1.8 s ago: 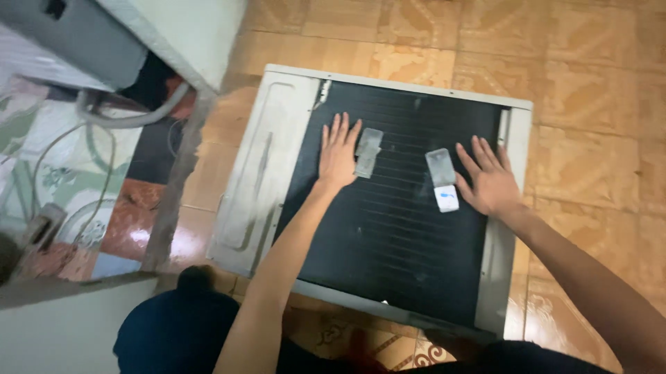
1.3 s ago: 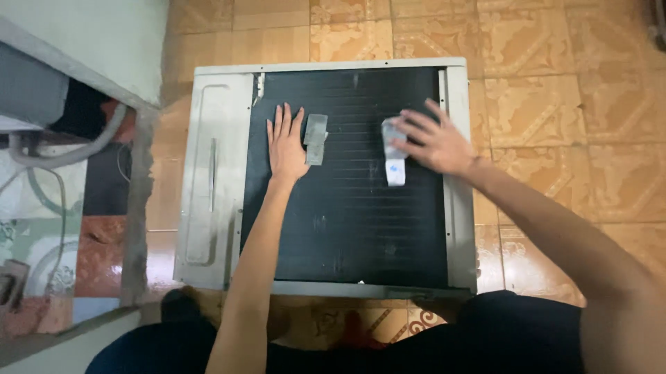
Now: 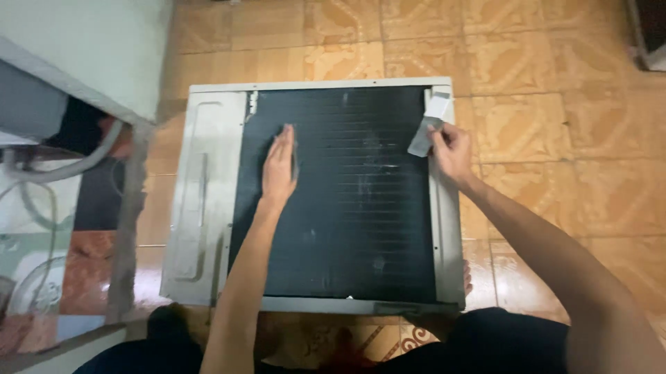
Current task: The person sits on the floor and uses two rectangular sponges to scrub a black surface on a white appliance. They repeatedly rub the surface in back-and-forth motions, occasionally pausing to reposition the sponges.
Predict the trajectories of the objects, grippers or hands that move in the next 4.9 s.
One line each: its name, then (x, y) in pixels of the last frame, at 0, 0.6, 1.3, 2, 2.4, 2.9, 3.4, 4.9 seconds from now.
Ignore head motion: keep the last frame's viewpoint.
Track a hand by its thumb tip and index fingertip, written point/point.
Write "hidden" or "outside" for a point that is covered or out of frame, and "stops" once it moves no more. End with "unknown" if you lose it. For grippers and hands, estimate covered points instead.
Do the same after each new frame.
plain grey flat scraper: (295, 158) (288, 162) (297, 154) (299, 158) (356, 133) (363, 132) (373, 125) (368, 124)
grey flat scraper with white label: (430, 124) (424, 123) (463, 115) (456, 120) (444, 125) (439, 126) (417, 129) (391, 119)
left hand: (290, 165)/(289, 127) (285, 153)/(279, 129) (288, 161)/(282, 130) (311, 149)/(310, 127) (369, 134)/(372, 130) (376, 134)/(374, 132) (389, 118)/(373, 137) (375, 120)/(371, 139)
right hand: (428, 131)/(430, 146) (420, 129)/(424, 146) (451, 112)/(452, 124) (438, 121)/(438, 133) (432, 132)/(432, 132) (429, 131)/(428, 135) (407, 138)/(406, 142) (382, 137)/(398, 141)

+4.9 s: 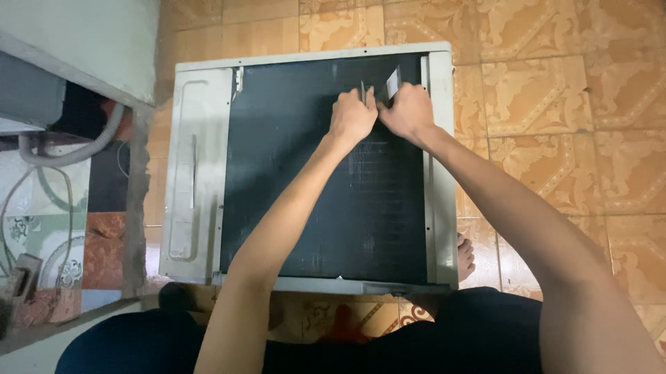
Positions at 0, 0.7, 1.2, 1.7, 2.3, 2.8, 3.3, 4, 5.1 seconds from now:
plain grey flat scraper: (363, 95) (362, 95) (366, 91) (367, 93) (369, 91) (369, 96) (375, 111) (369, 113) (368, 115)
grey flat scraper with white label: (390, 88) (386, 92) (400, 92) (402, 99) (395, 95) (402, 104) (407, 116) (407, 115) (394, 113)
left hand: (368, 89)/(366, 111) (367, 91)/(368, 111) (369, 88)/(368, 109) (368, 87)/(368, 107) (373, 93)/(369, 109) (371, 96)/(368, 110) (371, 106)/(371, 124) (371, 112)/(373, 134) (370, 113)/(371, 131)
right hand: (377, 107)/(396, 112) (379, 106)/(394, 105) (381, 111)/(386, 112) (383, 111)/(388, 126) (377, 115)/(383, 132) (389, 117)/(385, 129) (390, 131)/(394, 141) (389, 127)/(391, 141) (378, 129)/(393, 138)

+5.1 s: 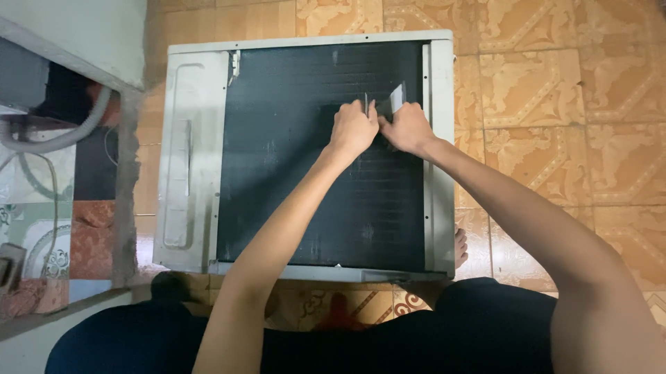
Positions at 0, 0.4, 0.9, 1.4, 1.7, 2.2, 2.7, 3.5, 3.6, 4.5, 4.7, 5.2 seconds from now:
plain grey flat scraper: (366, 105) (364, 108) (367, 106) (369, 107) (364, 100) (369, 107) (368, 106) (362, 101) (362, 102) (340, 103) (337, 106) (358, 94)
grey flat scraper with white label: (392, 103) (385, 106) (387, 109) (397, 119) (410, 104) (401, 116) (398, 115) (419, 111) (418, 111) (447, 96) (446, 97) (415, 93)
left hand: (369, 103)/(369, 121) (370, 106)/(368, 129) (370, 107)/(368, 128) (368, 101)/(367, 124) (367, 102)/(362, 120) (367, 100)/(365, 120) (367, 100)/(366, 124) (365, 95)/(366, 120) (366, 95)/(368, 121) (358, 94)/(353, 89) (360, 107)/(349, 90) (367, 103)/(366, 89)
right hand: (376, 119)/(391, 129) (370, 123)/(383, 130) (371, 124)/(380, 140) (384, 129)/(380, 148) (394, 125)/(393, 118) (387, 125)/(386, 139) (381, 126)/(386, 145) (406, 128)/(405, 118) (406, 127)/(406, 117) (429, 88)/(418, 107) (428, 90)/(417, 113) (401, 101)/(397, 113)

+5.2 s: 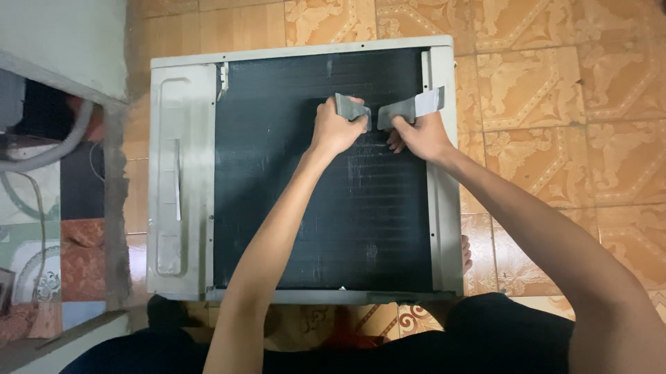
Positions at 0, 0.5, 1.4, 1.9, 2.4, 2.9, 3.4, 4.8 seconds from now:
plain grey flat scraper: (352, 109) (358, 102) (361, 98) (360, 100) (359, 98) (361, 100) (361, 121) (354, 126)
grey flat scraper with white label: (411, 108) (403, 106) (399, 104) (387, 99) (398, 99) (400, 101) (408, 111) (399, 125)
left hand: (361, 118)/(360, 104) (366, 114)/(363, 100) (368, 114)/(364, 101) (367, 114)/(359, 105) (365, 111)/(360, 102) (365, 115)/(360, 107) (364, 138)/(361, 133) (361, 136)/(358, 125)
right hand: (396, 117)/(393, 128) (387, 111)/(387, 125) (381, 111)/(385, 123) (373, 116)/(382, 133) (386, 110)/(381, 129) (386, 115)/(391, 128) (395, 124)/(393, 142) (388, 139)/(382, 151)

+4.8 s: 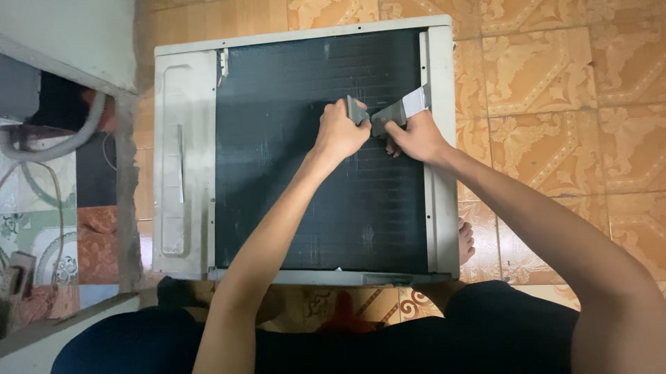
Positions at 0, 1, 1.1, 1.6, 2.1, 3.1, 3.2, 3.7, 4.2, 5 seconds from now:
grey flat scraper with white label: (401, 109) (398, 110) (394, 109) (385, 95) (388, 103) (397, 116) (401, 115) (412, 110) (414, 111) (413, 116)
left hand: (363, 121)/(360, 110) (363, 121)/(361, 112) (364, 121)/(361, 113) (366, 123)/(361, 115) (367, 122)/(360, 114) (367, 122)/(362, 114) (367, 122)/(362, 115) (368, 123)/(363, 117) (360, 132)/(359, 124) (365, 115)/(362, 104)
right hand: (390, 123)/(384, 135) (379, 124)/(386, 137) (376, 124)/(390, 137) (371, 120)/(389, 131) (372, 126)/(384, 148) (380, 126)/(379, 147) (385, 125)/(380, 146) (399, 126)/(398, 122) stops

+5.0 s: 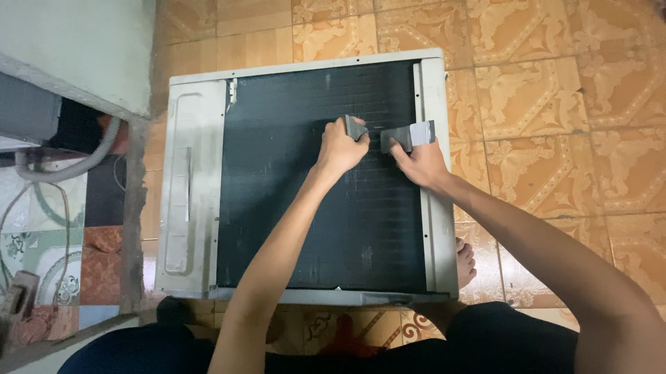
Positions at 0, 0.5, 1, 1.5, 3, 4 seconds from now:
grey flat scraper with white label: (408, 137) (405, 131) (400, 124) (395, 128) (377, 135) (447, 115)
left hand: (363, 137)/(361, 127) (364, 137)/(361, 129) (364, 140)/(360, 136) (361, 142)/(361, 138) (360, 154)/(359, 140) (374, 163)/(364, 139)
right hand: (396, 144)/(396, 140) (390, 143)/(393, 144) (383, 137)/(384, 146) (378, 136)/(380, 145) (371, 152)/(375, 161) (426, 119)/(421, 135)

